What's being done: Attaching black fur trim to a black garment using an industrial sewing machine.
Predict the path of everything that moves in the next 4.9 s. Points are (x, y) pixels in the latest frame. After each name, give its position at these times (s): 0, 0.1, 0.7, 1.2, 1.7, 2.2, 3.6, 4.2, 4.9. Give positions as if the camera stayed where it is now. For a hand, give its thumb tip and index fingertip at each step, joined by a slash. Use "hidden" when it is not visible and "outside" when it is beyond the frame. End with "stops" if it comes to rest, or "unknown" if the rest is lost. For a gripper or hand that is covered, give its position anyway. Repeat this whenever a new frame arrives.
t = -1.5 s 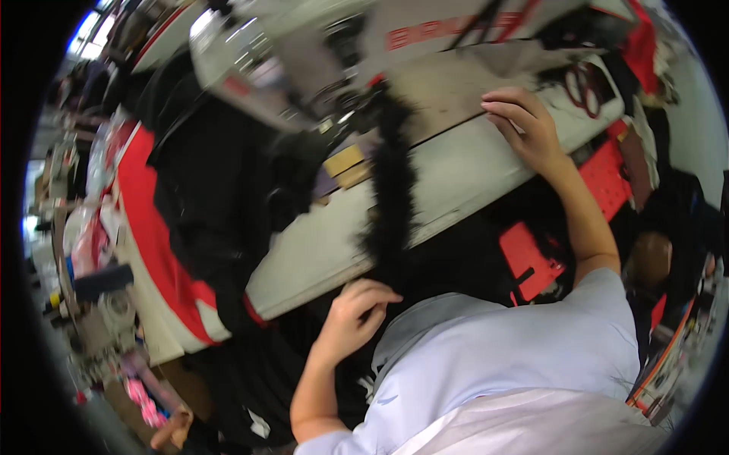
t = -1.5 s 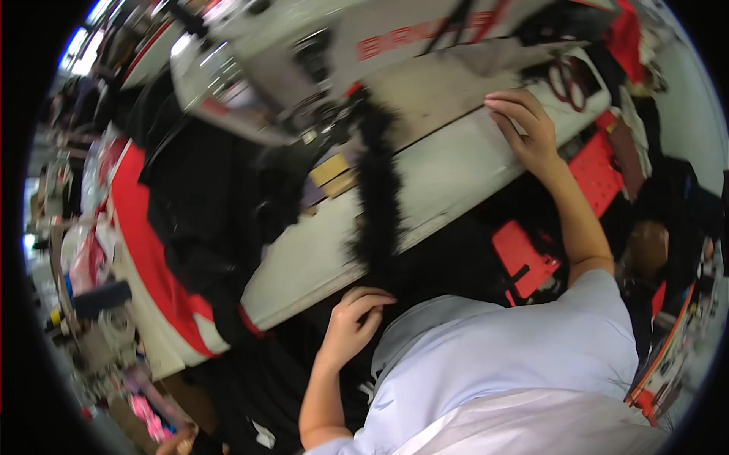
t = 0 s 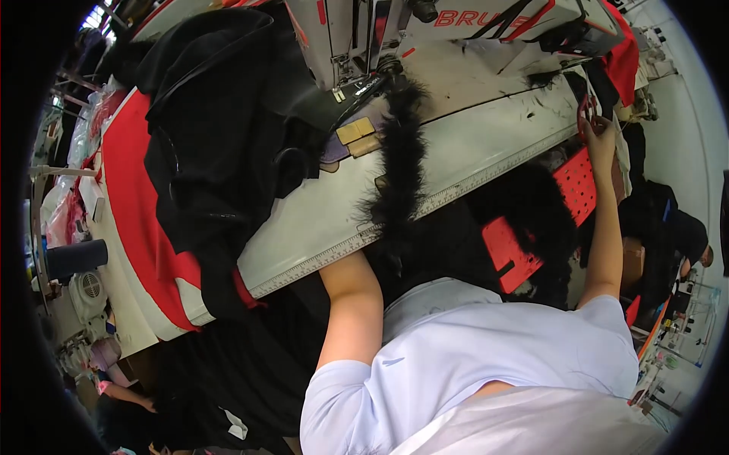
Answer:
empty metal bobbin: hidden hidden hidden hidden (572, 65) outside outside stops
left hand: (295, 165)/(295, 158) (295, 166)/(295, 160) (300, 174)/(298, 166) (412, 288)/(400, 261) outside outside (357, 147)/(344, 137) (368, 149)/(351, 137) (370, 149)/(355, 135)
right hand: (588, 118)/(600, 117) (574, 108)/(587, 108) (561, 103)/(567, 97) (457, 243)/(440, 233) (573, 72)/(569, 55) outside outside outside outside

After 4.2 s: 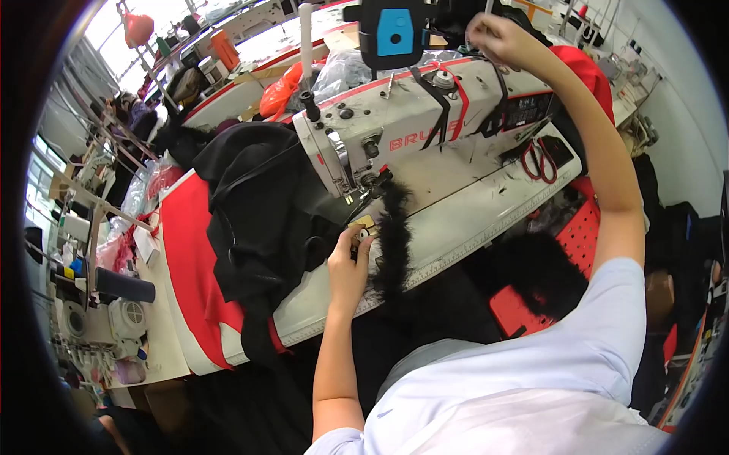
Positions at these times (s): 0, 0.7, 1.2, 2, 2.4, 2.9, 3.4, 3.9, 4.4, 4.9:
bobbin of black thread: (363, 233) (364, 233) (364, 232) (360, 230) (376, 263) (414, 261) (403, 258) (385, 273) (366, 272) (373, 272)
left hand: (371, 236)/(359, 228) (372, 236)/(362, 226) (372, 235)/(361, 226) (366, 230)/(359, 225) (359, 269)/(385, 263) (362, 279)/(366, 259) (384, 287)/(367, 260) (381, 282)/(373, 269) (361, 278)/(358, 269) (365, 280)/(366, 266)
right hand: (465, 46)/(463, 44) (449, 64)/(447, 57) (451, 71)/(447, 65) (450, 68)/(440, 61) (415, 236)/(392, 202) (423, 258)/(395, 256) (408, 259)/(395, 248) (390, 284)/(383, 268) (391, 278)/(385, 269) (387, 279)/(375, 263)

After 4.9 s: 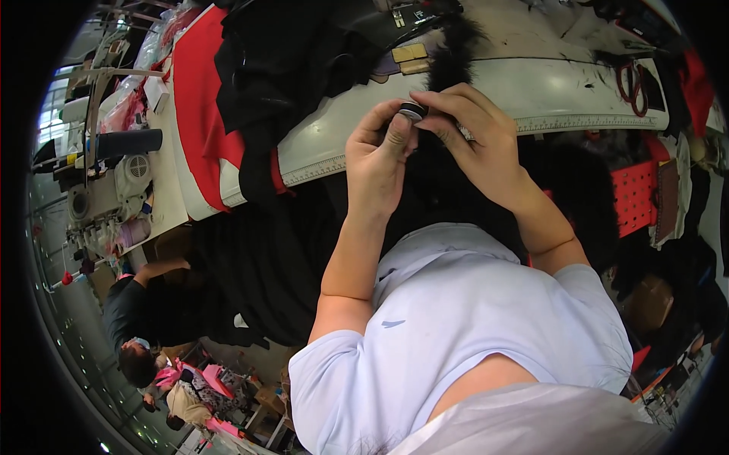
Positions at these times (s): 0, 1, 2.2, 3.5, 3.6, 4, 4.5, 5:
left hand: (398, 117)/(405, 100) (413, 126)/(411, 96) (415, 126)/(407, 102) (367, 106)/(378, 96) (368, 104)/(377, 96) (376, 102)/(380, 96) (384, 103)/(383, 97) (407, 82)/(400, 77)
right hand: (428, 123)/(418, 97) (435, 130)/(428, 108) (450, 128)/(446, 121) (507, 63)/(506, 56) (505, 61)/(505, 55) (511, 59)/(512, 53) (511, 59)/(512, 53) (461, 26)/(474, 18)

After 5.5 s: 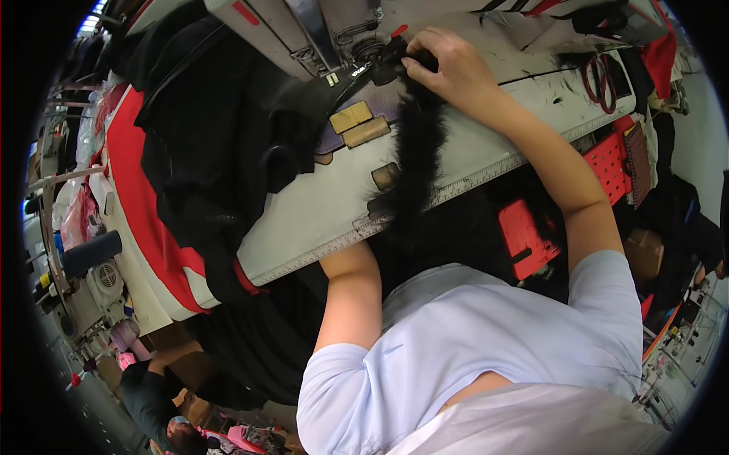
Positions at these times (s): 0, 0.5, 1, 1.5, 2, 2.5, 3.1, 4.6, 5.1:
black garment: (216, 134) (216, 134) (211, 109) (217, 137) (220, 134) (215, 142) (214, 126) (212, 137) (210, 130)
black fur trim: (418, 154) (422, 149) (418, 166) (399, 172) (384, 179) (349, 216) (325, 203) (347, 194) (338, 183)
left hand: (350, 136)/(343, 132) (396, 256)/(397, 246) (244, 146)/(255, 127) (357, 156)/(356, 139) (350, 159)/(342, 149) (319, 176)/(315, 142) (317, 119)/(331, 97) (328, 117)/(333, 104) (317, 99)/(323, 85)
right hand: (406, 62)/(417, 51) (406, 52)/(401, 43) (391, 87)/(368, 85) (388, 110)/(355, 108) (385, 112)/(356, 107) (397, 96)/(362, 98) (421, 75)/(388, 69) (381, 91)/(377, 80) (371, 83)/(374, 73)

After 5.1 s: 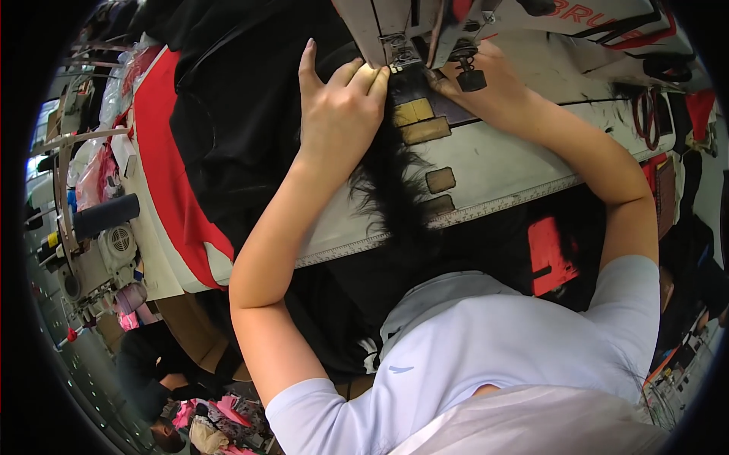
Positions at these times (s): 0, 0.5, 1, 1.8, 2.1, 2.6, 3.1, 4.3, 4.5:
black garment: (251, 102) (244, 107) (244, 105) (252, 96) (247, 64) (266, 66) (265, 70) (253, 65) (249, 67)
black fur trim: (391, 180) (391, 179) (395, 175) (384, 193) (398, 171) (404, 177) (400, 191) (390, 172) (395, 173)
left hand: (375, 86)/(383, 73) (375, 78)/(377, 77) (374, 71)/(373, 77) (363, 145)/(376, 105) (284, 116)/(298, 74) (366, 135)/(378, 104) (403, 124)/(387, 91) (383, 86)/(384, 77) (380, 82)/(381, 76)
right hand: (434, 80)/(438, 70) (435, 78)/(439, 65) (429, 74)/(437, 59) (462, 95)/(425, 89) (456, 87)/(418, 81) (450, 93)/(415, 81) (439, 94)/(414, 81) (429, 74)/(438, 67) (435, 74)/(435, 64)

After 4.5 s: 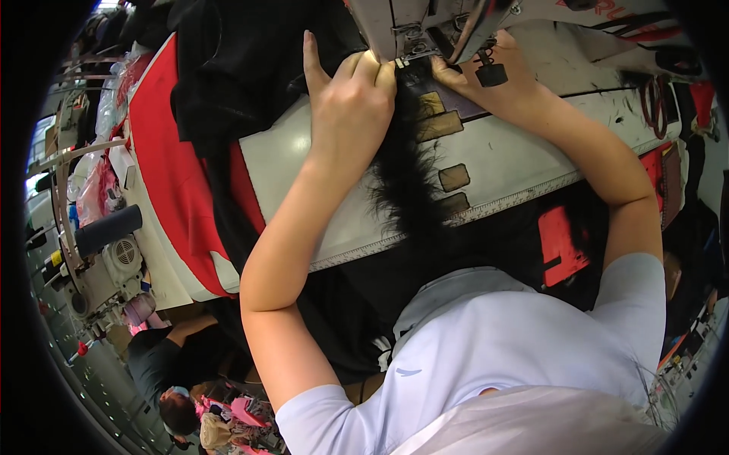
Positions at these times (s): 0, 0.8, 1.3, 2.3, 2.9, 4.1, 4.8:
black garment: (245, 68) (244, 69) (245, 65) (261, 80) (263, 77) (255, 75) (242, 74)
left hand: (384, 77)/(385, 70) (385, 74)/(384, 73) (383, 69)/(377, 73) (386, 93)/(390, 84) (393, 111)/(390, 103) (381, 75)/(381, 77) (349, 83)/(349, 74)
right hand: (440, 66)/(441, 56) (444, 68)/(450, 59) (445, 60)/(453, 55) (455, 82)/(442, 67) (448, 81)/(452, 68) (448, 76)/(441, 60) (444, 66)/(454, 58)

